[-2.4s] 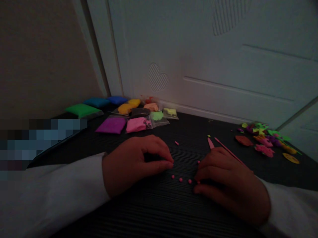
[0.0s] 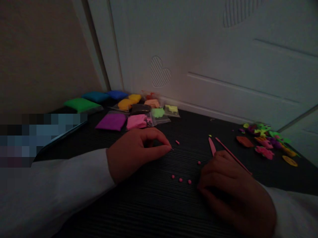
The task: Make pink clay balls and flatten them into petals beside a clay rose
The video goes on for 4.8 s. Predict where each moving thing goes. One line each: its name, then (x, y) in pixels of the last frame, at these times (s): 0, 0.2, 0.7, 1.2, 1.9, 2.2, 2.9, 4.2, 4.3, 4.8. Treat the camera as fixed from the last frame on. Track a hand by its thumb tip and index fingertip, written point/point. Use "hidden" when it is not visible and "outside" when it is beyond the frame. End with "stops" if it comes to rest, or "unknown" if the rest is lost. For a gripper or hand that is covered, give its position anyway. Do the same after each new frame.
small pink clay ball: hidden hidden (199, 182) (203, 180) (206, 188) (206, 187) (205, 185) (206, 185) stops
small pink clay scrap: (171, 149) (171, 149) (172, 148) (172, 150) (174, 149) (173, 151) (171, 153) (178, 142) (179, 141) hidden
short pink clay strip: (177, 142) (177, 142) (177, 142) (177, 142) (177, 142) (177, 142) (177, 142) hidden hidden (184, 136)
left hand: (171, 149)/(168, 149) (171, 149)/(169, 149) (171, 149)/(169, 149) (171, 150)/(170, 148) (173, 150)/(172, 148) (172, 153)/(171, 152) (170, 157)/(167, 155) (180, 142)/(177, 143) (181, 142)/(178, 142) (179, 142)/(186, 137)
right hand: (206, 188)/(200, 192) (204, 188)/(199, 191) (204, 187)/(201, 185) (208, 185)/(200, 184) (207, 194)/(206, 188) (205, 192)/(205, 188) (200, 192)/(202, 189) (203, 199)/(202, 186) (203, 199)/(202, 186) (205, 191)/(206, 188)

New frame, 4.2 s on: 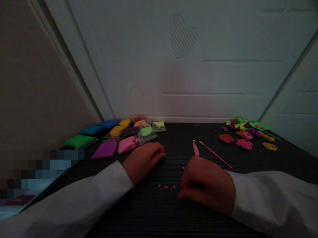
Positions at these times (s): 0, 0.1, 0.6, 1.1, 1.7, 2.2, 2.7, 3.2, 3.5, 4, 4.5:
small pink clay ball: (185, 187) (185, 187) (187, 186) (188, 185) (185, 183) (191, 188) (188, 186) (187, 186) (187, 187) (185, 175) (186, 181)
small pink clay scrap: (164, 154) (164, 153) hidden hidden hidden hidden (162, 165) (159, 162) stops
left hand: (165, 154)/(165, 155) (165, 154)/(164, 154) (163, 154)/(170, 148) (168, 158)/(166, 159) (169, 163)/(166, 160) (165, 166)/(163, 162) (161, 168)/(163, 162) stops
right hand: (182, 199)/(183, 189) (182, 199)/(183, 189) (182, 193)/(187, 190) (184, 194)/(189, 190) (184, 192)/(182, 186) (188, 196)/(190, 190) (187, 194)/(180, 185) (189, 192)/(187, 186) (189, 189)/(183, 186) (191, 179)/(178, 176) (188, 186)/(183, 181)

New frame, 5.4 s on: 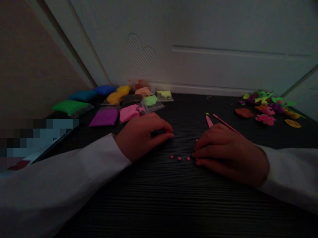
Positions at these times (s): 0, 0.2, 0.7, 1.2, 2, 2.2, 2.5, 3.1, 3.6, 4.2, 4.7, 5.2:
round pink clay piece: (196, 141) (196, 141) (196, 139) (199, 143) (204, 157) (204, 156) (203, 155) (201, 169) (198, 184) stops
right hand: (201, 163)/(194, 160) (202, 166)/(194, 158) (202, 145)/(194, 142) (204, 146)/(199, 143) (208, 160)/(203, 157) (210, 161)/(203, 156) (214, 157)/(207, 157) (206, 186)/(199, 184) (214, 184)/(203, 187) (212, 186)/(196, 188) (212, 186)/(193, 185) (211, 186)/(200, 184)

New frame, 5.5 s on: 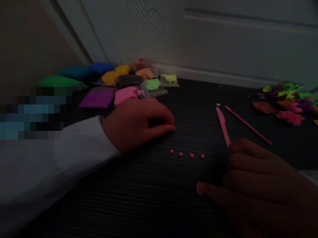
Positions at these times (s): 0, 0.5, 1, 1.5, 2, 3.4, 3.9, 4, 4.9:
right hand: (217, 195)/(202, 192) (212, 195)/(197, 189) (215, 191)/(204, 190) (216, 195)/(205, 192) (216, 201)/(199, 187) (216, 208)/(199, 191) (215, 205)/(201, 191) (217, 204)/(199, 188) (221, 206)/(207, 197)

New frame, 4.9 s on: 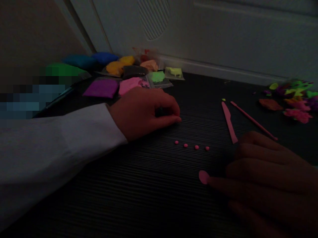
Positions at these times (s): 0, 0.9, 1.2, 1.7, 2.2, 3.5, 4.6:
left hand: (178, 120)/(176, 117) (180, 121)/(177, 118) (179, 121)/(177, 118) (179, 121)/(176, 118) (179, 121)/(177, 118) (179, 121)/(177, 118) (173, 120)/(179, 110)
right hand: (226, 194)/(212, 186) (220, 196)/(201, 181) (222, 192)/(202, 178) (223, 200)/(207, 181) (223, 199)/(206, 182) (224, 196)/(205, 177) (211, 193)/(205, 180)

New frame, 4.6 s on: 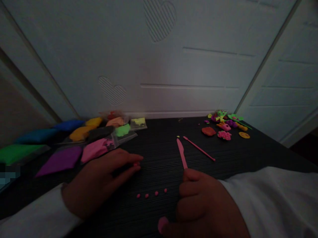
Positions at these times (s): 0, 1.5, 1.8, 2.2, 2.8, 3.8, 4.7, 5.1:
pink clay flower: (224, 136) (224, 136) (224, 136) (224, 136) (224, 135) (182, 161) (171, 163) (170, 164)
left hand: (137, 173)/(143, 160) (137, 166)/(145, 158) (137, 166)/(144, 156) (138, 167)/(145, 158) (138, 168)/(145, 159) (138, 170)/(145, 160) (138, 174)/(145, 162) (138, 174)/(144, 162)
right hand: outside/(167, 232) (176, 228)/(156, 219) (221, 130)/(206, 114) (223, 139)/(219, 120) (220, 139)/(219, 122) (190, 169)/(175, 145) (179, 172)/(164, 147) (177, 176)/(165, 146)

